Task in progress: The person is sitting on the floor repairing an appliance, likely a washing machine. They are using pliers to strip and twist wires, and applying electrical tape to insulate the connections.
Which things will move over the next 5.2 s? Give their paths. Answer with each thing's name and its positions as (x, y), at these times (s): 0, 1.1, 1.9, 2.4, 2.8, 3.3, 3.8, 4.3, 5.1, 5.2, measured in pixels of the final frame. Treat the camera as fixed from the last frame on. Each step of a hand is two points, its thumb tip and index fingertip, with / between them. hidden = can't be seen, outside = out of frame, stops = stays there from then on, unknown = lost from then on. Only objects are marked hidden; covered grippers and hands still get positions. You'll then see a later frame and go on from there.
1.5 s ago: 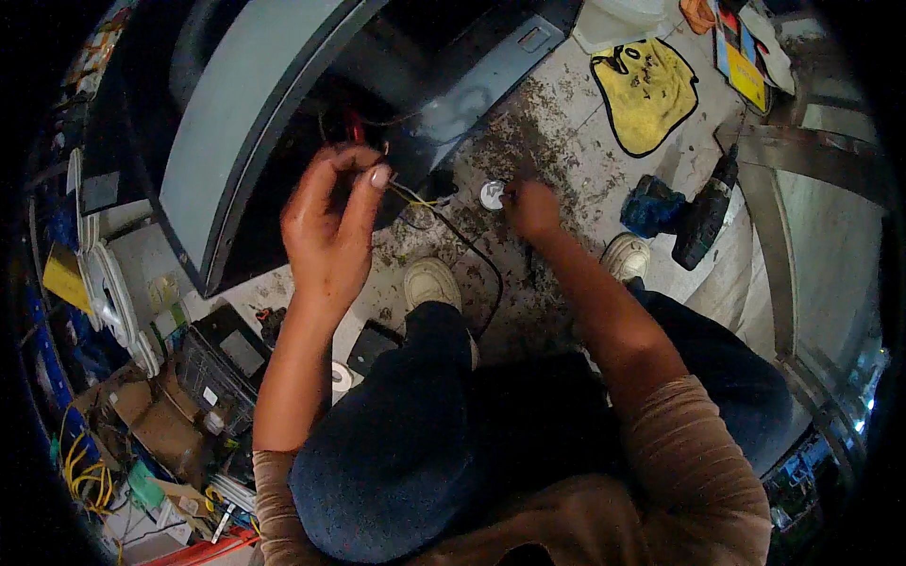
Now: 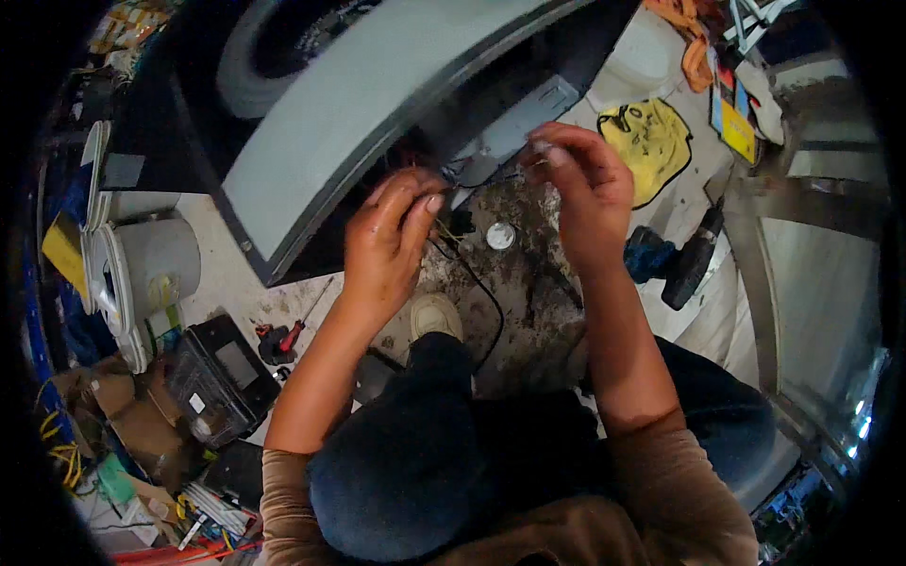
dark wire-stripping pliers: (562, 286) (562, 286) (548, 295) (538, 206) (491, 191) (483, 189) (489, 186) (491, 185) (568, 271) (571, 270)
bundle of thin colored appliance wires: (436, 184) (444, 186) (425, 193) (441, 173) (461, 191) (463, 192) (456, 197) (456, 188) (398, 217) (403, 210)
small translucent wire cap: (539, 156) (450, 190) (452, 194) (460, 196) (466, 197) (465, 194) (454, 200) hidden hidden hidden
left hand: (439, 199)/(442, 186) (439, 195)/(440, 176) (432, 211)/(433, 196) (441, 196)/(449, 182) (454, 203)/(461, 192) (453, 203)/(463, 191) (445, 202)/(456, 190) (445, 203)/(452, 181) (383, 289)/(383, 266) (388, 289)/(387, 263)
right hand: (549, 154)/(544, 141) (461, 182)/(459, 176) (546, 298)/(571, 270) (543, 260)/(524, 231) (476, 238)/(465, 223) (459, 225)/(457, 215) (462, 224)/(463, 217) (457, 218)/(471, 191) (547, 280)/(567, 270) (548, 281)/(568, 269)

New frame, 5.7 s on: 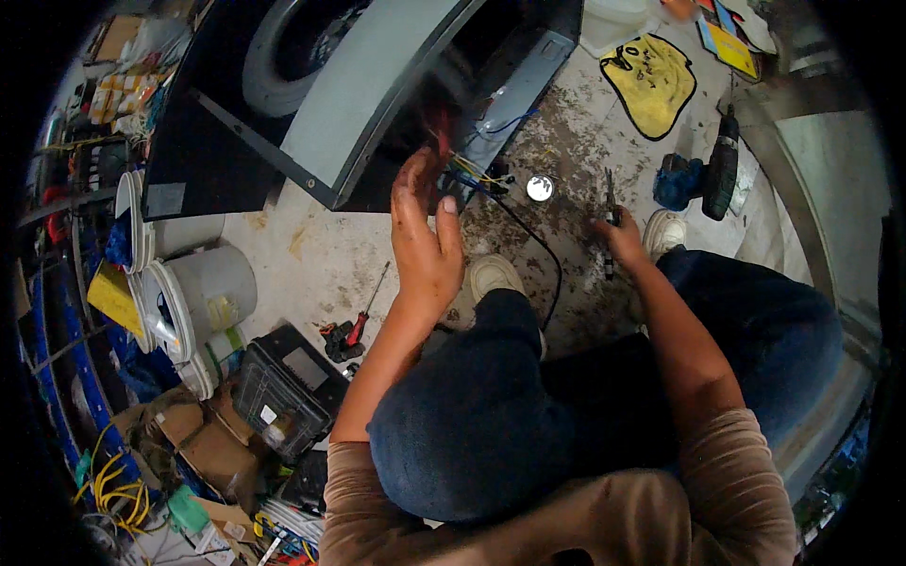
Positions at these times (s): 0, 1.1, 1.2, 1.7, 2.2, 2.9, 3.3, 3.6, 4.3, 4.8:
dark wire-stripping pliers: (612, 212) (595, 208) (596, 207) (593, 208) (590, 207) (586, 190) (563, 178) (526, 184) (537, 156) (523, 155)
bundle of thin colored appliance wires: (442, 147) (466, 102) (468, 103) (456, 127) (455, 134) (471, 107) (493, 102) (502, 102) (503, 118) (508, 127)
left hand: (449, 195)/(433, 158) (460, 105)/(456, 79) (466, 103)/(457, 84) (443, 106)/(447, 94) (432, 132)/(444, 105) (464, 93)/(448, 75) (475, 88)/(463, 73) (483, 91)/(473, 79) (489, 122)/(487, 108) (495, 131)/(496, 120)
right hand: (593, 222)/(610, 209) (575, 219)/(592, 198) (575, 216)/(593, 197) (571, 215)/(587, 193) (572, 213)/(584, 193) (562, 200)/(578, 174) (544, 207)/(546, 172) (510, 209)/(507, 193) (509, 187)/(513, 167) (496, 176)/(501, 148)

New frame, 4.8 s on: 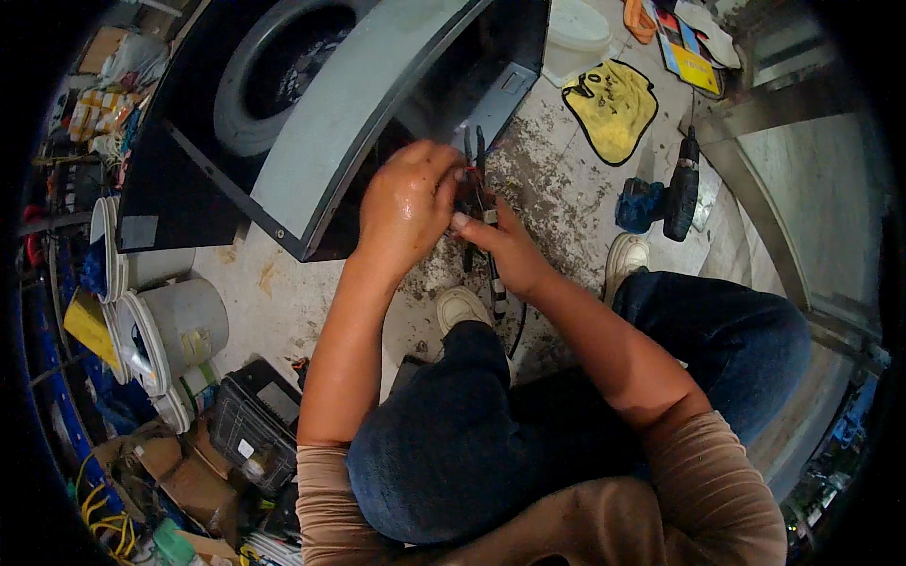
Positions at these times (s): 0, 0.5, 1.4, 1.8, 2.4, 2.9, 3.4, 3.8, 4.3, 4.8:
dark wire-stripping pliers: (480, 195) (484, 193) (490, 217) (481, 206) (474, 203) (466, 212) (470, 204) (501, 185) (553, 249) (577, 218)
bundle of thin colored appliance wires: (464, 170) (468, 171) (464, 163) (461, 163) (454, 166) (433, 167) (394, 174) (407, 170) (428, 164) (424, 161)
left hand: (451, 174)/(453, 163) (456, 175)/(456, 166) (451, 168)/(447, 156) (450, 167)/(448, 158) (447, 170)/(446, 164) (417, 172)/(414, 161) (377, 162)/(369, 158) (367, 164)/(357, 164) (404, 165)/(403, 159) (389, 167)/(387, 156)
right hand: (454, 218)/(459, 188) (461, 221)/(465, 195) (483, 236)/(455, 215) (463, 243)/(453, 215) (454, 251)/(456, 221) (426, 253)/(440, 210) (420, 237)/(438, 195) (482, 201)/(503, 178) (539, 253)/(572, 235) (451, 204)/(447, 202)

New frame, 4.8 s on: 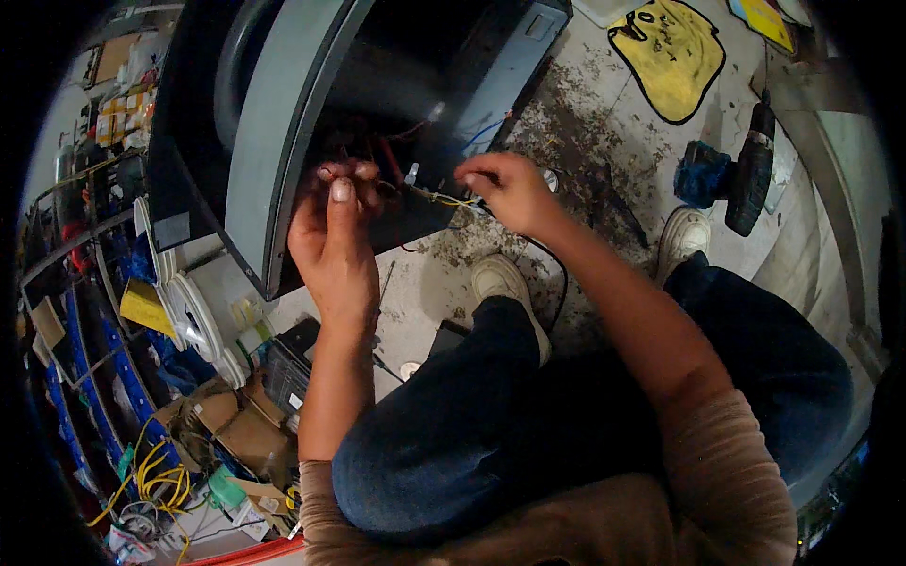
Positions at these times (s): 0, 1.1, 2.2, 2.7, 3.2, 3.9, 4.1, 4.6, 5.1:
bundle of thin colored appliance wires: (388, 167) (424, 169) (401, 154) (395, 157) (401, 153) (394, 163) (392, 169) (392, 158) (394, 166)
left hand: (341, 187)/(344, 170) (405, 158)/(403, 150) (400, 175)/(391, 166) (396, 175)/(383, 168) (383, 169)/(391, 146) (390, 181)/(383, 172) (388, 183)/(393, 180) (382, 176)/(372, 155) (392, 185)/(392, 185)
right hand: (465, 182)/(463, 178) (461, 195)/(454, 184) (412, 164)/(408, 155) (404, 165)/(401, 160) (409, 162)/(403, 163) (409, 176)/(403, 164) (414, 181)/(403, 168) (401, 163)/(397, 163) (418, 176)/(405, 163)

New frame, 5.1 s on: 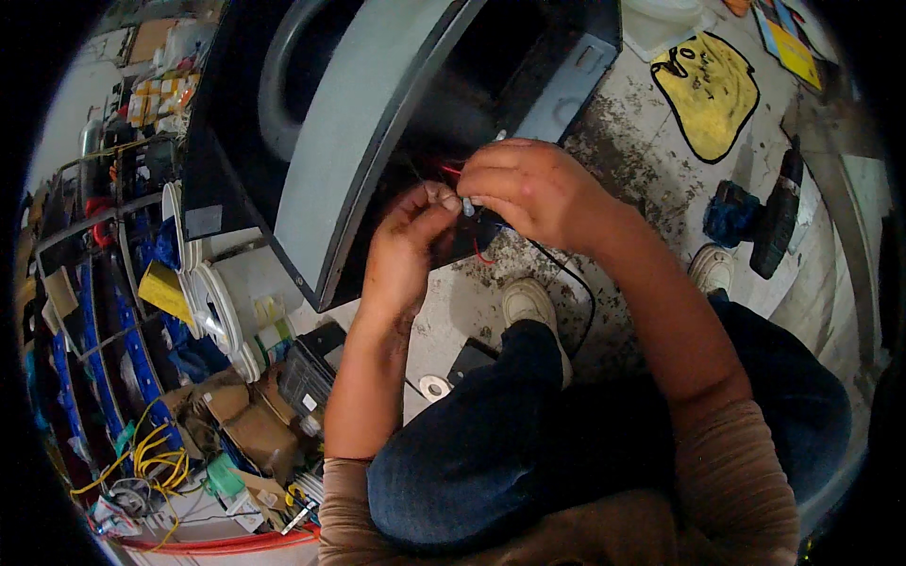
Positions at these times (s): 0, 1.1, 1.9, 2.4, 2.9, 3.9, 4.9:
left hand: (453, 206)/(452, 205) (445, 199)/(441, 193) (442, 197)/(438, 191) (451, 203)/(455, 203) (448, 197)/(449, 185) (451, 193)/(444, 184) (446, 188)/(447, 183)

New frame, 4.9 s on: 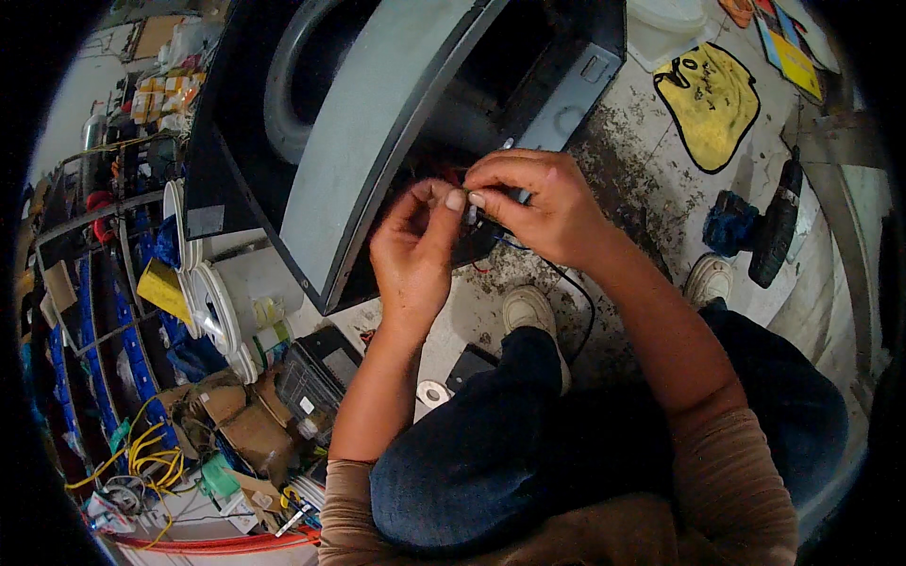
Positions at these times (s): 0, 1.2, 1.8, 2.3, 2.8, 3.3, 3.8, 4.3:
bundle of thin colored appliance wires: (464, 190) (474, 192) (467, 190) (476, 193) (462, 197) (469, 197) (478, 191) (483, 190)
left hand: (453, 196)/(454, 191) (465, 202)/(460, 192) (446, 197)/(448, 186) (465, 205)/(464, 197) (448, 197)/(453, 204) (463, 204)/(458, 198) (486, 205)/(468, 181) (482, 205)/(478, 190)
right hand: (478, 197)/(474, 185) (487, 196)/(481, 187) (483, 198)/(477, 189) (489, 199)/(481, 190) (485, 208)/(475, 195) (485, 201)/(485, 195) (484, 192)/(486, 177) (490, 192)/(492, 177)

